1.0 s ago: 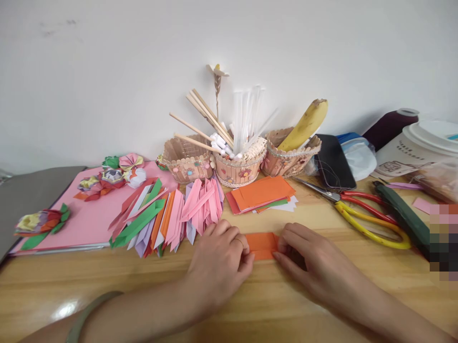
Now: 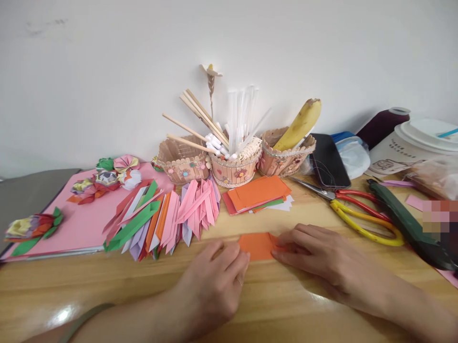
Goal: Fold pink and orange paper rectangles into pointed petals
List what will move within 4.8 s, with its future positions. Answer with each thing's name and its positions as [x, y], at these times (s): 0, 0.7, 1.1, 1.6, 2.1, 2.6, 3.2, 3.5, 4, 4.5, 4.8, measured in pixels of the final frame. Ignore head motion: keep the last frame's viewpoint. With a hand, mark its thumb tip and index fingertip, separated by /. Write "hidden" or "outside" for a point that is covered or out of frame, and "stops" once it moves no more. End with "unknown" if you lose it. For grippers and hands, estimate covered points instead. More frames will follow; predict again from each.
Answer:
orange folded paper petal: [258, 246] [259, 261] [261, 283] [261, 252] [259, 255] [259, 253] [261, 253] [260, 255] [260, 251] stops
left hand: [246, 269]/[249, 262] [241, 257]/[246, 248] [248, 262]/[256, 249] [247, 256]/[248, 257] [248, 261]/[246, 265] [245, 263]/[249, 260] [249, 263]/[242, 269] [252, 264]/[242, 266] [251, 260]/[246, 264] [250, 253]/[246, 261] [249, 253]/[246, 259]
right hand: [298, 260]/[272, 258] [288, 298]/[276, 311] [272, 278]/[249, 267] [271, 266]/[265, 248] [269, 266]/[262, 252] [275, 258]/[263, 255] [277, 259]/[274, 260] [280, 256]/[279, 261] [279, 253]/[276, 258] [275, 246]/[277, 255] [274, 246]/[279, 257]

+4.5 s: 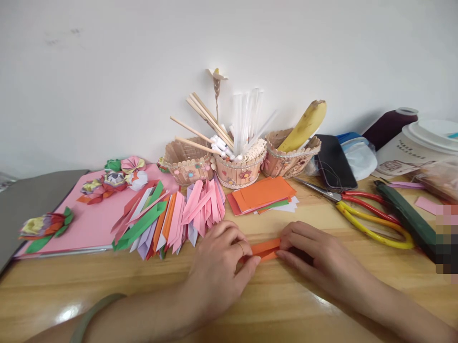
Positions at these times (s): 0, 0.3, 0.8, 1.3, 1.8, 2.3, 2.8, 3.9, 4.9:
left hand: [255, 254]/[251, 262] [255, 254]/[251, 260] [251, 253]/[250, 258] [251, 254]/[250, 260] [248, 255]/[253, 251] [261, 261]/[265, 256] [260, 272]/[268, 260] [255, 271]/[263, 261] [249, 283]/[261, 263]
right hand: [280, 247]/[283, 257] [279, 247]/[284, 258] [279, 246]/[286, 259] [279, 247]/[285, 258] [279, 247]/[286, 260] [281, 242]/[286, 253] [281, 241]/[286, 253] [283, 240]/[285, 252] [290, 333]/[267, 239]

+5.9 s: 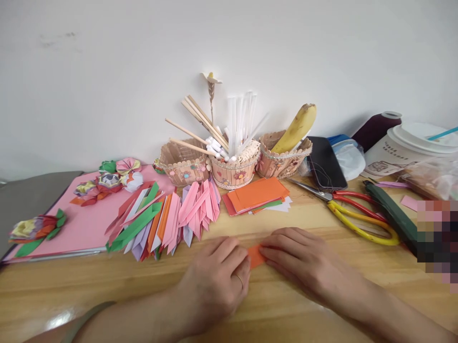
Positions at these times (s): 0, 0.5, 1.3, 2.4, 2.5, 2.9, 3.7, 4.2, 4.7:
orange folded paper petal: [255, 255] [255, 254] [256, 256] [261, 250] [260, 251] [254, 252] [255, 256] [258, 248] [258, 242]
left hand: [251, 266]/[253, 263] [256, 270]/[249, 269] [247, 253]/[246, 261] [246, 253]/[252, 249] [244, 255]/[252, 250] [245, 255]/[246, 260] [249, 257]/[242, 278] [250, 242]/[247, 257] [246, 236]/[241, 249]
right hand: [272, 260]/[260, 257] [273, 262]/[264, 261] [266, 252]/[271, 261] [273, 243]/[267, 251] [273, 246]/[265, 251] [263, 262]/[254, 255] [273, 255]/[275, 272] [271, 250]/[284, 272] [277, 240]/[284, 272]

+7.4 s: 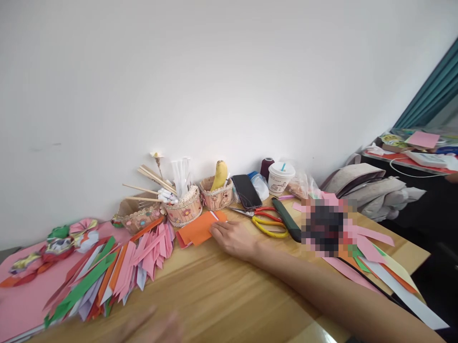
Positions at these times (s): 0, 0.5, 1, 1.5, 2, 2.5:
orange paper rectangle: hidden [202, 235] [207, 242] [210, 229] [202, 224] [205, 229]

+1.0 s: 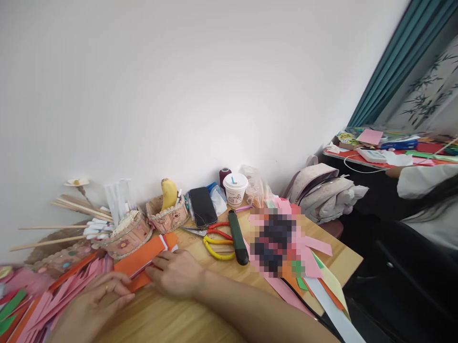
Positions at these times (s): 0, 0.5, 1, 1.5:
orange paper rectangle: [141, 277] [131, 269] [124, 263] [129, 267]
left hand: [131, 288]/[123, 300] [113, 296]/[128, 292] [109, 285]/[126, 283] [111, 292]/[129, 294]
right hand: [141, 289]/[152, 273] [154, 263]/[147, 257] [156, 254]/[139, 253] [226, 185]/[251, 173]

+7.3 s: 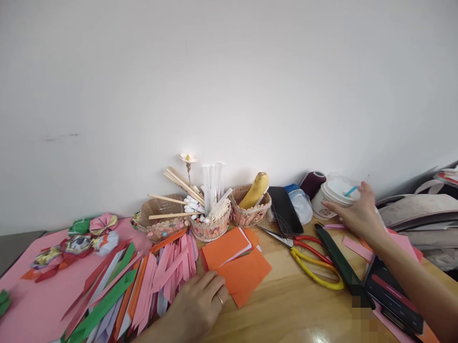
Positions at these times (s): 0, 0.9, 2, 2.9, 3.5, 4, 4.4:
orange paper rectangle: [242, 274] [253, 342] [234, 296] [235, 300] [235, 300] [235, 299] [241, 296]
orange paper rectangle: [245, 293] [248, 287] [231, 243] stops
left hand: [218, 289]/[223, 298] outside [222, 309]/[221, 319] [208, 307]/[213, 311] [207, 304]/[212, 306] [206, 305]/[213, 309] [230, 317]/[242, 302]
right hand: [323, 197]/[361, 180] [258, 306]/[243, 291] [253, 302]/[244, 302] [250, 292]/[248, 288] [250, 287]/[253, 288] stops

